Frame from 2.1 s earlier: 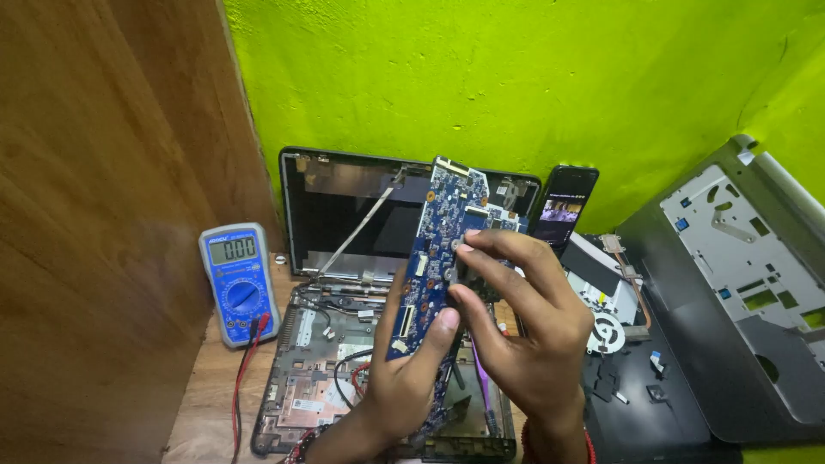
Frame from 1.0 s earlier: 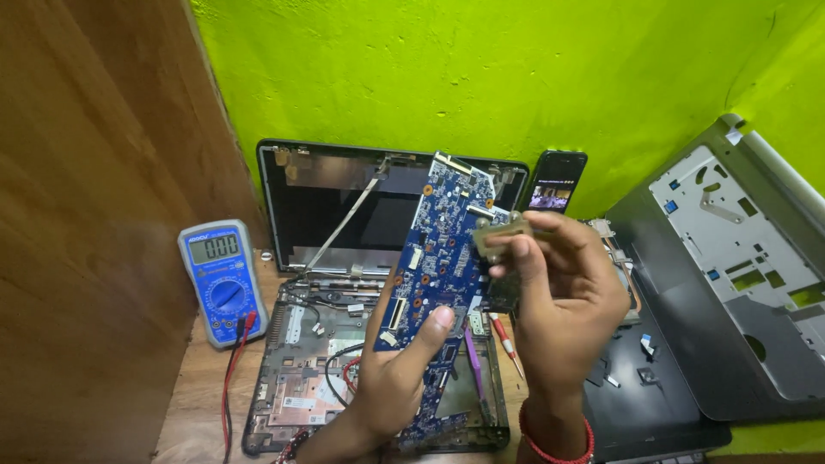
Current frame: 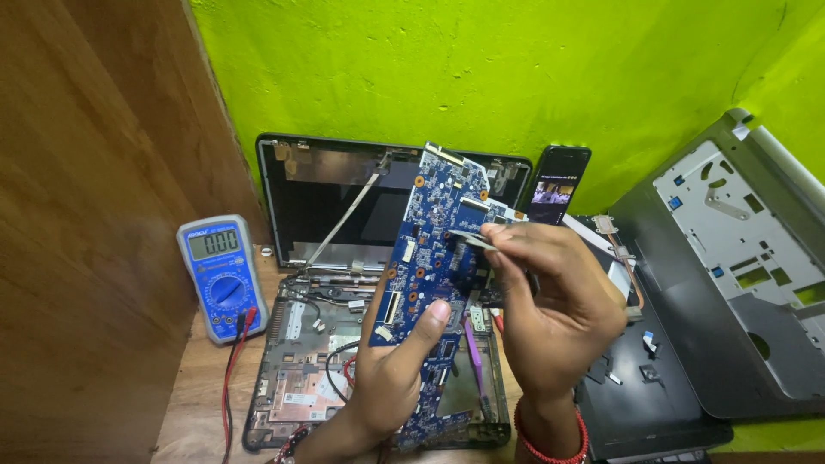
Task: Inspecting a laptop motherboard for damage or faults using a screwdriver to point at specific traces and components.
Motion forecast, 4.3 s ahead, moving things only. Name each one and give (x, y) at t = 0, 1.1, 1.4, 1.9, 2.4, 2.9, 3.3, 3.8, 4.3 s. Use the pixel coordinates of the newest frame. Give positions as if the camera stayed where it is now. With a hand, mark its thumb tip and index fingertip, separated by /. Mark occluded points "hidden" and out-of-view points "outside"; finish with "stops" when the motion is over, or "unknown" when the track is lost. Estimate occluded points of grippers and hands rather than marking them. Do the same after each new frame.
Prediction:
blue laptop motherboard: (434, 268) (416, 265) (418, 266) (412, 267) (416, 269) (417, 274) (423, 272) (414, 267) (399, 262)
small metal bracket: (473, 240) (442, 243) (451, 238) (434, 238) (435, 240) (433, 246) (442, 246) (415, 234) (400, 229)
left hand: (442, 302)/(431, 250) (426, 295)/(421, 243) (427, 296)/(434, 253) (424, 309)/(433, 262) (426, 320)/(421, 275) (429, 322)/(420, 265) (432, 317)/(432, 280) (392, 314)/(408, 296) (372, 301)/(389, 284)
right hand: (487, 240)/(493, 245) (440, 265)/(444, 235) (450, 261)/(453, 238) (429, 269)/(431, 240) (429, 265)/(431, 228) (430, 270)/(431, 234) (434, 256)/(441, 233) (506, 266)/(465, 231) (442, 290)/(416, 223)

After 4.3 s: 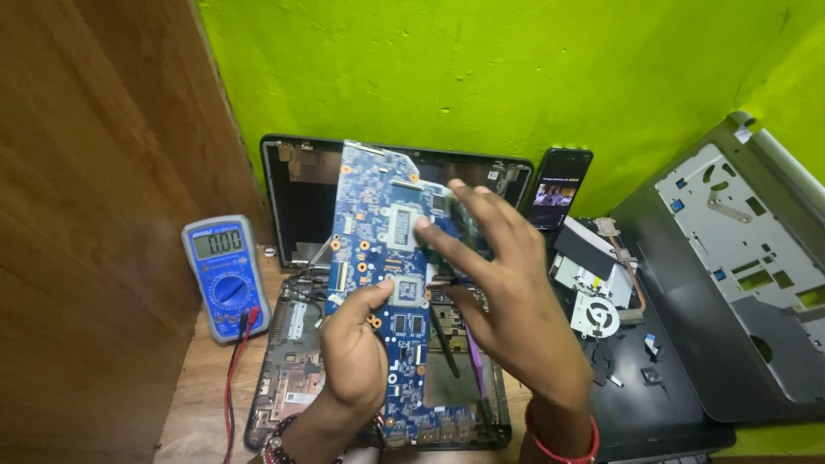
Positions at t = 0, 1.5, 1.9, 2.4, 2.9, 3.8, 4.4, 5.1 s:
blue laptop motherboard: (402, 260) (427, 220) (393, 216) (370, 190) (370, 196) (389, 203) (399, 202) (443, 224)
black and copper heat pipe heatsink: (628, 264) (628, 264) (628, 264) (628, 264) (628, 264) (664, 276) (811, 244) (545, 256)
left hand: (376, 298)/(392, 282) (355, 237)/(400, 240) (342, 240)/(323, 211) (319, 240)/(325, 219) (305, 220)/(318, 205) (318, 223)/(337, 212) (330, 223)/(346, 218) (380, 234)/(369, 285)
right hand: (445, 287)/(420, 220) (454, 242)/(426, 264) (446, 255)/(436, 260) (539, 271)/(541, 247) (678, 343)/(635, 312) (671, 307)/(663, 295) outside (639, 238)/(662, 198)

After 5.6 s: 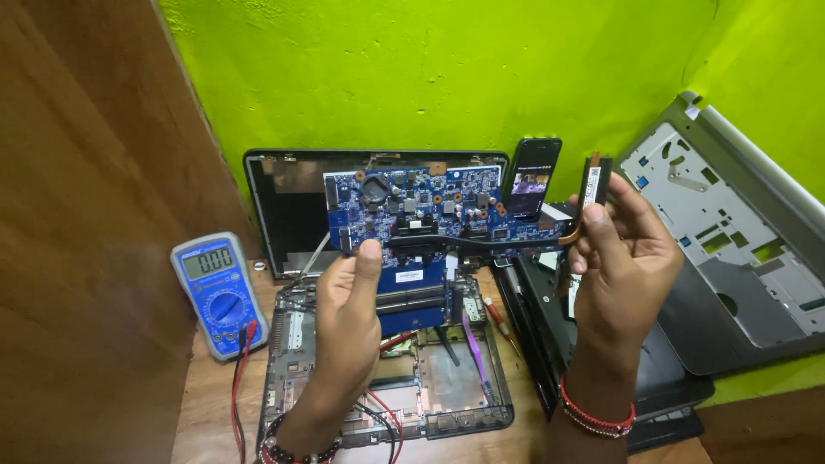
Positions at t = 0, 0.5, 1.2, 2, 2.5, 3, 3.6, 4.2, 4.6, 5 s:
blue laptop motherboard: (425, 229) (428, 230) (437, 239) (441, 240) (440, 240) (439, 238) (441, 237) (437, 238) (446, 240) (444, 244)
left hand: (369, 246)/(361, 295) (376, 249)/(369, 298) (387, 253)/(375, 304) (391, 256)/(384, 307) (390, 258)/(380, 310) (389, 256)/(386, 307) (391, 257)/(388, 306) (387, 257)/(394, 295) (401, 265)/(385, 314) (406, 265)/(396, 309)
right hand: (591, 206)/(606, 175) (569, 205)/(612, 166) (580, 200)/(602, 173) (588, 196)/(618, 170) stops

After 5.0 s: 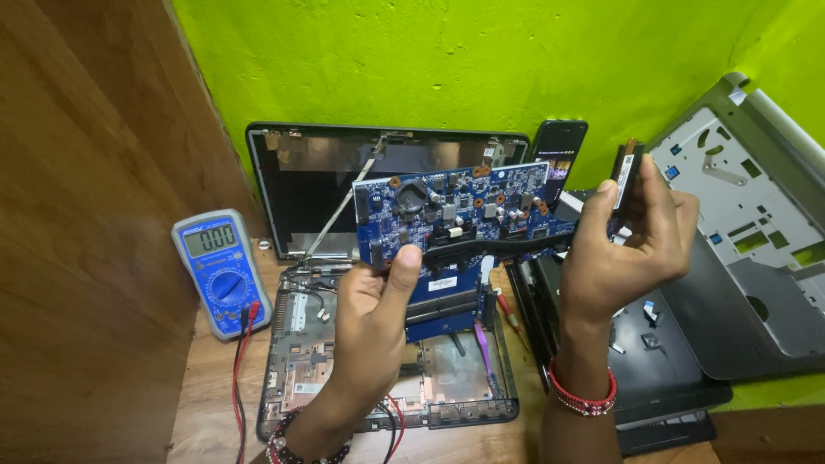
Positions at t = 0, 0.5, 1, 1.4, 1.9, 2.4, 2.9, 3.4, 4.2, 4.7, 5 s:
blue laptop motherboard: (456, 232) (442, 235) (410, 220) (357, 201) (365, 194) (367, 196) (412, 212) (427, 219) (426, 212) (426, 211) (405, 204)
black and copper heat pipe heatsink: (534, 244) (528, 245) (502, 223) (456, 188) (464, 188) (464, 189) (523, 217) (500, 194) (478, 184) (472, 175) (437, 154)
red and white screwdriver: (508, 311) (508, 311) (508, 311) (508, 311) (506, 301) (515, 293) (635, 246) (537, 285) (457, 274) (440, 275) (434, 271)
left hand: (413, 253)/(401, 301) (428, 261)/(413, 266) (396, 240)/(390, 234) (342, 223)/(308, 195) (347, 220)/(314, 191) (345, 225)/(316, 206) (402, 249)/(371, 290) (427, 259)/(424, 255) (423, 256)/(425, 262) (423, 254)/(423, 250) (403, 246)/(377, 208)
right hand: (617, 184)/(647, 158) (614, 188)/(645, 159) (642, 195)/(664, 171) (523, 267)/(521, 256) (516, 308)/(509, 317) (519, 308)/(515, 288) (601, 226)/(596, 231) (534, 271)/(579, 273) (493, 260)/(517, 273) (496, 261)/(521, 276) (463, 266)/(475, 232)

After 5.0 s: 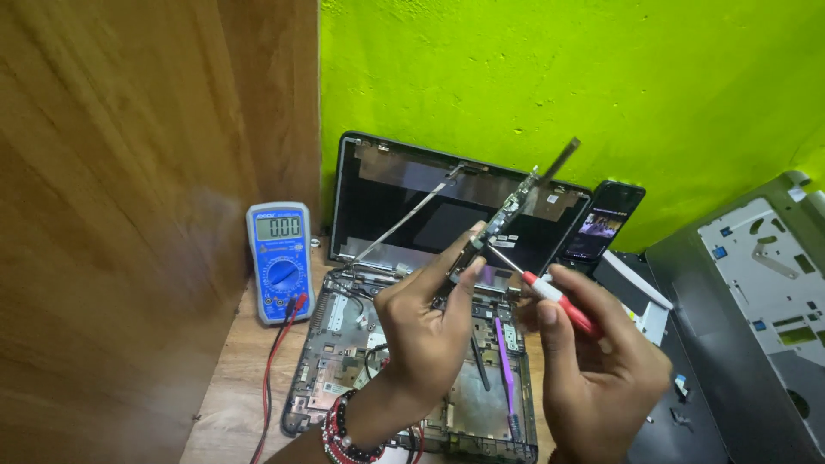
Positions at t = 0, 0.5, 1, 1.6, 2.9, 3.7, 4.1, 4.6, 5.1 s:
blue laptop motherboard: (492, 232) (489, 230) (481, 229) (492, 236) (476, 225) (467, 227) (450, 217) (443, 218) (455, 222)
black and copper heat pipe heatsink: (532, 193) (528, 201) (536, 219) (550, 247) (531, 226) (536, 237) (524, 229) (509, 220) (513, 230)
red and white screwdriver: (550, 294) (522, 278) (535, 284) (565, 283) (553, 275) (556, 259) (529, 271) (516, 264) (516, 268)
left hand: (480, 269)/(466, 230) (474, 268)/(462, 230) (478, 268)/(480, 269) (484, 272)/(476, 307) (468, 256)/(466, 259) (458, 252)/(447, 271) (438, 237)/(431, 241) (432, 240)/(386, 279) (444, 245)/(425, 284)
right hand: (543, 298)/(556, 270) (521, 296)/(528, 272) (536, 276)/(533, 270) (561, 269)/(548, 291) (533, 266)/(526, 268) (533, 267)/(547, 261) (513, 276)/(516, 281) (506, 273)/(504, 270) (505, 279)/(504, 275)

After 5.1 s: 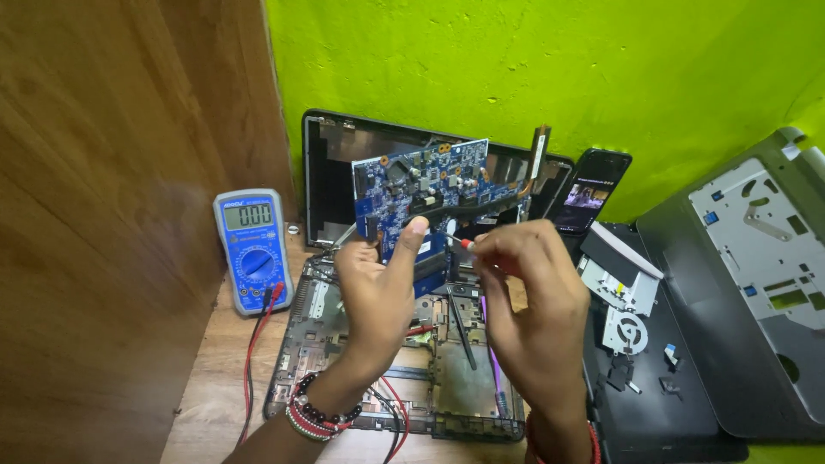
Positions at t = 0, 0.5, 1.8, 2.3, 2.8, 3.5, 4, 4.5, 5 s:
blue laptop motherboard: (428, 201) (424, 198) (400, 192) (409, 199) (408, 197) (433, 208) (408, 197) (427, 199) (428, 198)
black and copper heat pipe heatsink: (490, 206) (490, 205) (472, 196) (480, 201) (483, 200) (510, 214) (489, 199) stops
red and white screwdriver: (474, 247) (484, 248) (478, 240) (490, 255) (496, 253) (512, 263) (501, 249) (505, 253) (488, 247)
left hand: (419, 226)/(400, 268) (412, 225)/(378, 273) (393, 217)/(308, 217) (403, 220)/(352, 195) (403, 222)/(348, 200) (426, 228)/(406, 278) (400, 220)/(370, 245) (418, 225)/(399, 270) (416, 221)/(388, 269)
right hand: (480, 259)/(477, 255) (471, 250)/(480, 248) (481, 251)/(478, 250) (483, 254)/(484, 250) (496, 241)/(491, 246) (509, 271)/(503, 240) (487, 255)/(498, 226) (491, 256)/(492, 240) (474, 260)/(482, 240)

